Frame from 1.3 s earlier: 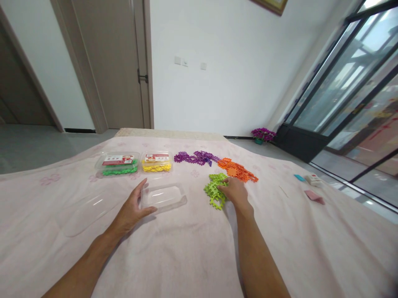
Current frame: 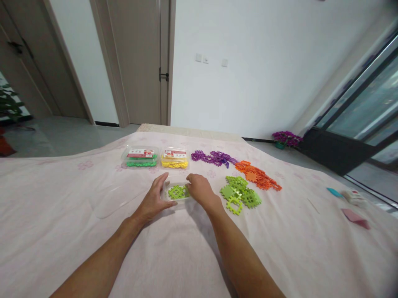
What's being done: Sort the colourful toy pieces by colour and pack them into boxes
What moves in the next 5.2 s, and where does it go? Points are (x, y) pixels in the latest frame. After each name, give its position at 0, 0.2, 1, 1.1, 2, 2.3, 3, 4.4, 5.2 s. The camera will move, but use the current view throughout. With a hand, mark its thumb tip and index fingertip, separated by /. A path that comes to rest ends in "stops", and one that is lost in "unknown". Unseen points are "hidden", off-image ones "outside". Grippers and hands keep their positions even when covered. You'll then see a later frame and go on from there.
lime green solid gear pieces: hidden hidden hidden hidden (220, 174) (193, 176) (191, 180) (190, 187) (190, 187)
small lime green toy piece: hidden hidden hidden hidden hidden hidden (221, 184) (218, 184) (193, 176)
right hand: (188, 185)/(187, 182) (186, 188)/(184, 187) (229, 191)/(232, 178) (229, 193)/(232, 180) (220, 173)/(221, 171) (195, 174)/(198, 174) (195, 177)/(195, 177) (221, 185)/(219, 178) (191, 182)/(191, 171)

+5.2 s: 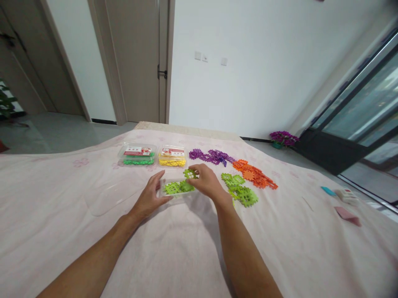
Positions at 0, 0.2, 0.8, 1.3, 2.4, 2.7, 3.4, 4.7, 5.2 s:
small lime green toy piece: (191, 174) (180, 181) (173, 187) (173, 187) (173, 187) (173, 187) (173, 187) hidden hidden
lime green square frame piece: (229, 203) (229, 203) (229, 203) (218, 199) (213, 202) stops
lime green toothed toy piece: hidden hidden hidden hidden (209, 174) (209, 174) hidden (189, 184) (189, 184)
right hand: (189, 180)/(189, 169) (178, 187)/(177, 174) (224, 195)/(220, 187) (217, 183)/(215, 181) (219, 167)/(217, 176) (211, 169)/(213, 172) unknown

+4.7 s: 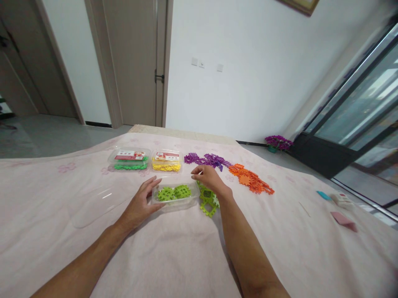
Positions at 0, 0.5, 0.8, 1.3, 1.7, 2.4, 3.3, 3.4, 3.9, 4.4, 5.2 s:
lime green toothed toy piece: hidden (201, 181) (202, 179) (171, 185) (166, 192) (166, 192) (166, 192) (166, 192) (166, 192) hidden hidden
lime green toothed toy piece: hidden hidden hidden hidden (205, 181) (202, 171) (182, 191) stops
lime green square frame piece: hidden hidden hidden hidden hidden hidden (205, 193) (205, 193) (203, 171) (165, 192) (165, 192)
right hand: (194, 178)/(193, 177) (200, 181)/(204, 178) (205, 175)/(205, 172) (178, 181)/(177, 178) (206, 175)/(203, 171) (202, 169)/(201, 165) (209, 195)/(205, 183) (209, 197)/(204, 187) (205, 170)/(204, 167) (189, 177)/(187, 172) (217, 196)/(211, 183)

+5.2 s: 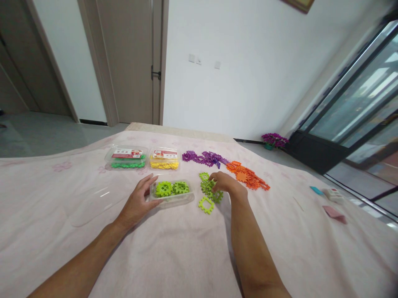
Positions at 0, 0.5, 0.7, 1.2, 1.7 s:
bunch of lime green gear rings: (211, 190) (212, 192) (210, 185) (183, 176) (183, 173)
right hand: (215, 192)/(209, 180) (215, 192)/(210, 185) (210, 182)/(209, 178) (186, 175)/(190, 175) (186, 173)/(184, 172)

